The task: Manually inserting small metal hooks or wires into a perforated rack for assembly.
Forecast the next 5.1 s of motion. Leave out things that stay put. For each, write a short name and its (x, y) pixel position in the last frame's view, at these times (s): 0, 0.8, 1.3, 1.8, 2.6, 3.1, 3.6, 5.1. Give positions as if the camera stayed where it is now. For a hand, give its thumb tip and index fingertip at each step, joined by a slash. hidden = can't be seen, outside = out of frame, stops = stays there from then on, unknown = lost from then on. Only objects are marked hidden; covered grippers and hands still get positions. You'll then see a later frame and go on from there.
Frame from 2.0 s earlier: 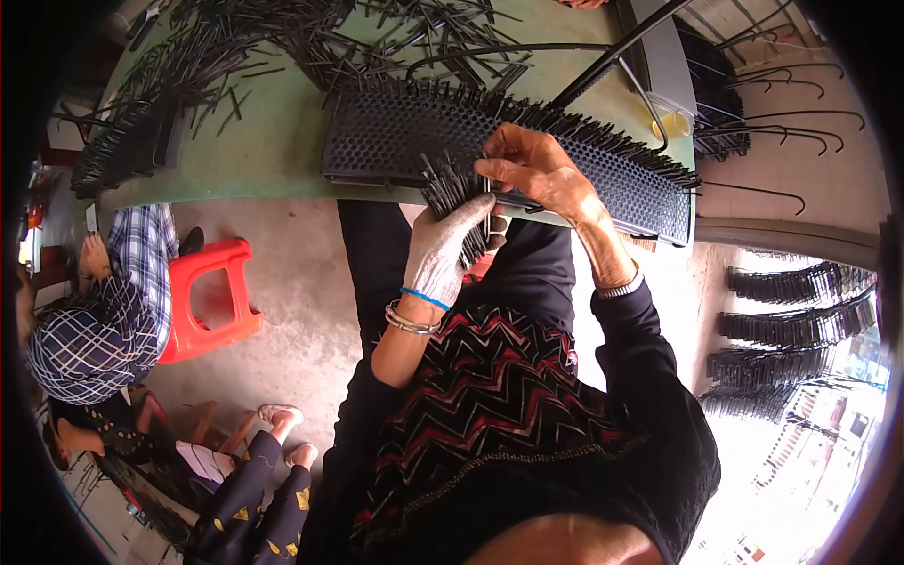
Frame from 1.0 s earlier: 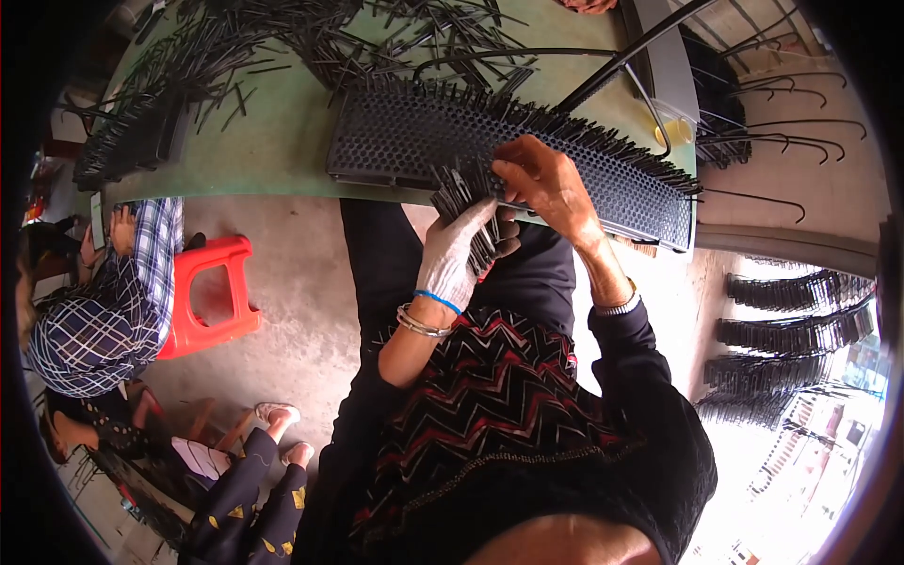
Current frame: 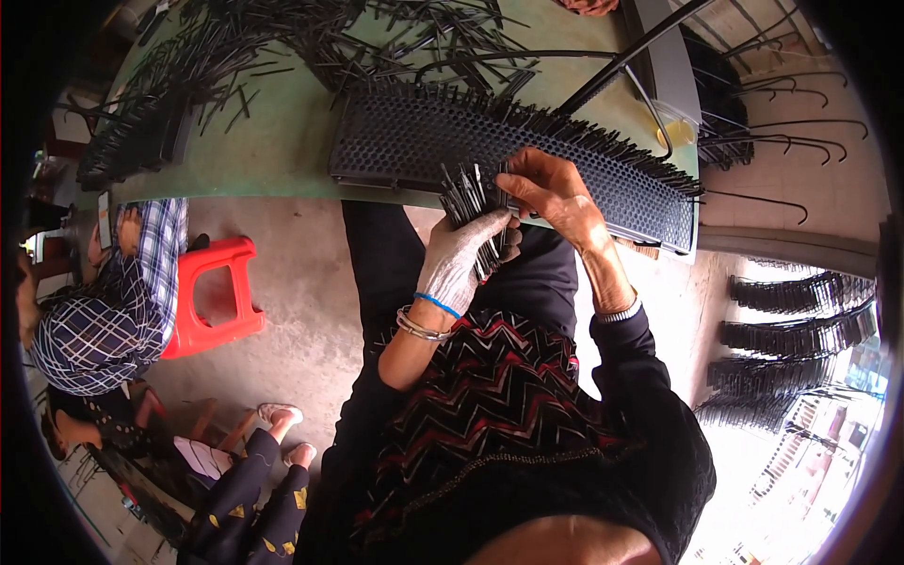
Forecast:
left hand: (500, 210)/(506, 208) (482, 198)/(494, 198) (494, 207)/(508, 205) (497, 212)/(503, 208) (505, 216)/(513, 215) (506, 224)/(512, 220) (505, 228)/(508, 226) (487, 202)/(500, 206)
right hand: (498, 182)/(507, 180) (507, 190)/(510, 178) (509, 179)/(512, 180) (522, 186)/(531, 150) (526, 180)/(530, 174) (523, 175)/(520, 178) (520, 178)/(521, 181) (520, 87)/(521, 80)

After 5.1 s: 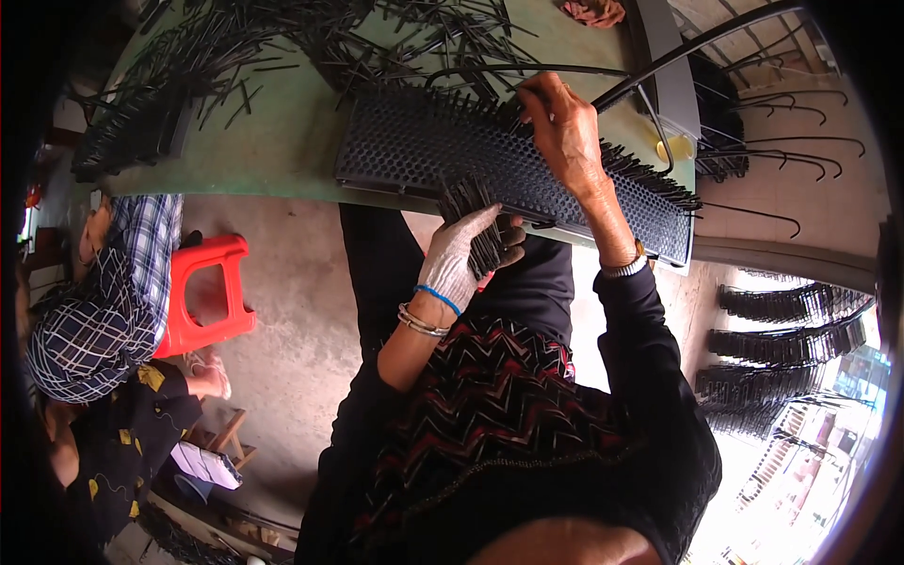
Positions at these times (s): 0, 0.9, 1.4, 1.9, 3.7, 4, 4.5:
bundle of thin black rods: (472, 219) (471, 220) (476, 216) (475, 213) (466, 236) (462, 229) (459, 219)
left hand: (490, 207)/(503, 211) (488, 207)/(497, 212) (490, 205)/(499, 214) (489, 202)/(499, 206) (478, 219)/(487, 223) (478, 217)/(485, 216) (474, 205)/(483, 202)
right hand: (528, 93)/(529, 87) (512, 103)/(510, 95) (510, 103)/(506, 94) (517, 101)/(516, 87) (511, 118)/(512, 112) (503, 119)/(504, 113) (487, 107)/(486, 96)

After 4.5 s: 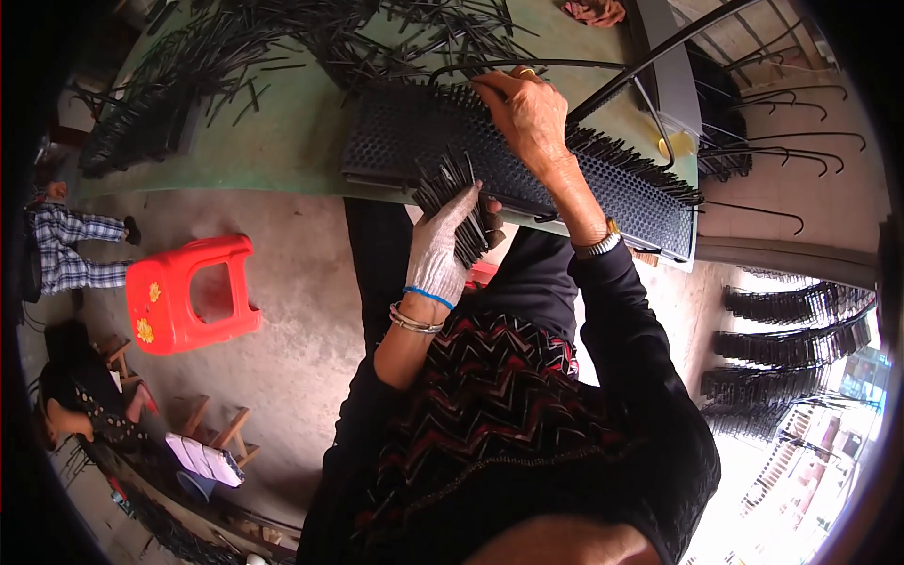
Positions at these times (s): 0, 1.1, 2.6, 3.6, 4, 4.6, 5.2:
bundle of thin black rods: (453, 205) (450, 201) (451, 193) (450, 197) (447, 198) (441, 193) (439, 187)
left hand: (468, 189)/(478, 187) (464, 182)/(473, 183) (475, 183)/(482, 176) (464, 181)/(478, 185) (460, 179)/(471, 179) (458, 169)/(468, 173) (456, 171)/(467, 172)
right hand: (480, 90)/(479, 80) (527, 89)/(527, 87) (477, 151)/(471, 150) (477, 70)/(485, 67) (475, 68)/(480, 62) (447, 64)/(447, 56) (449, 63)/(455, 59)

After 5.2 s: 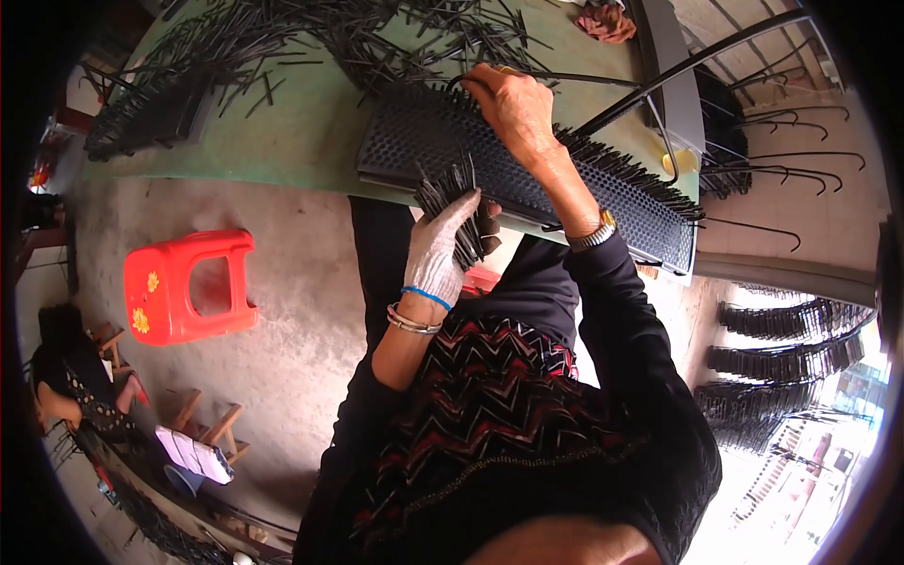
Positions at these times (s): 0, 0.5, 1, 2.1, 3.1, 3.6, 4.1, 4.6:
thin black rod: hidden hidden hidden (502, 184) (502, 101) (499, 99) (478, 104) hidden
right hand: (470, 85)/(475, 80) (470, 90)/(473, 83) (467, 125)/(476, 115) (499, 153)/(488, 151) (514, 93)/(513, 88) (512, 93)/(512, 92) (485, 101)/(484, 85) (477, 160)/(476, 161)

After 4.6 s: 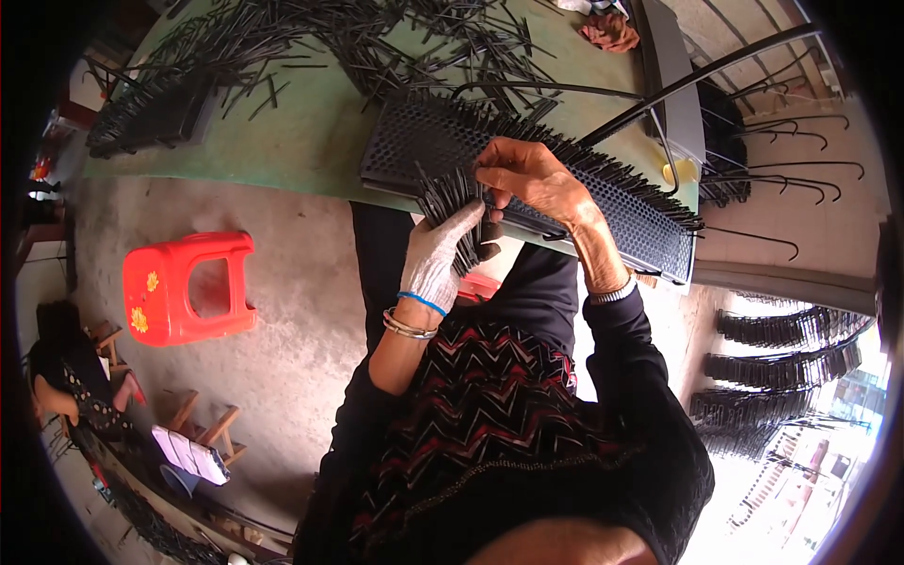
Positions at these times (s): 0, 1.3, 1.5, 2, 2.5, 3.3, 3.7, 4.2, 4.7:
thin black rod: hidden hidden hidden hidden hidden hidden (469, 200) (472, 207) (488, 105)
left hand: (477, 202)/(480, 197) (457, 193)/(466, 196) (455, 194)/(464, 195) unknown
right hand: (479, 174)/(478, 175) (484, 87)/(485, 82) (481, 88)/(482, 81) (478, 93)/(479, 85) (465, 93)/(464, 83) (462, 166)/(458, 166) (466, 165)/(458, 163) (472, 169)/(466, 169) (500, 96)/(500, 91)

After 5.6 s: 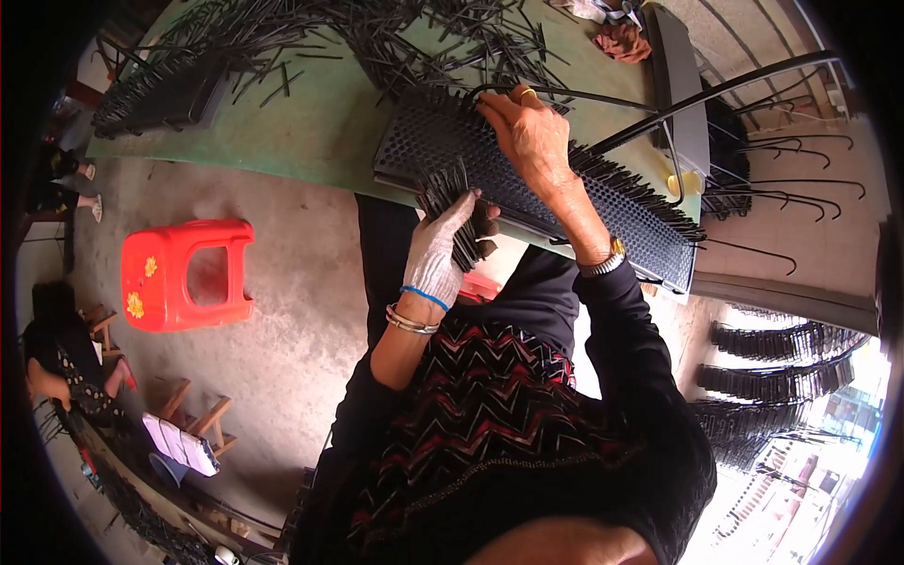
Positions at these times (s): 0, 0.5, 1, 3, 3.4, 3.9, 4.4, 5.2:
bundle of thin black rods: (451, 209) (453, 212) (444, 208) (440, 206) (436, 206) (431, 205) stops
thin black rod: hidden hidden (480, 182) (475, 90) (461, 82) (459, 84) (436, 88) (442, 90)
left hand: (468, 194)/(477, 197) (476, 194)/(483, 197) (456, 186)/(468, 192) (452, 186)/(461, 184) (447, 188)/(457, 189) (442, 186)/(451, 189) stops
right hand: (486, 110)/(486, 98) (474, 170)/(470, 167) (487, 155)/(484, 153) (488, 76)/(486, 74) (466, 75)/(466, 69) (466, 80)/(465, 75) (448, 87)/(447, 77) (449, 88)/(452, 77)

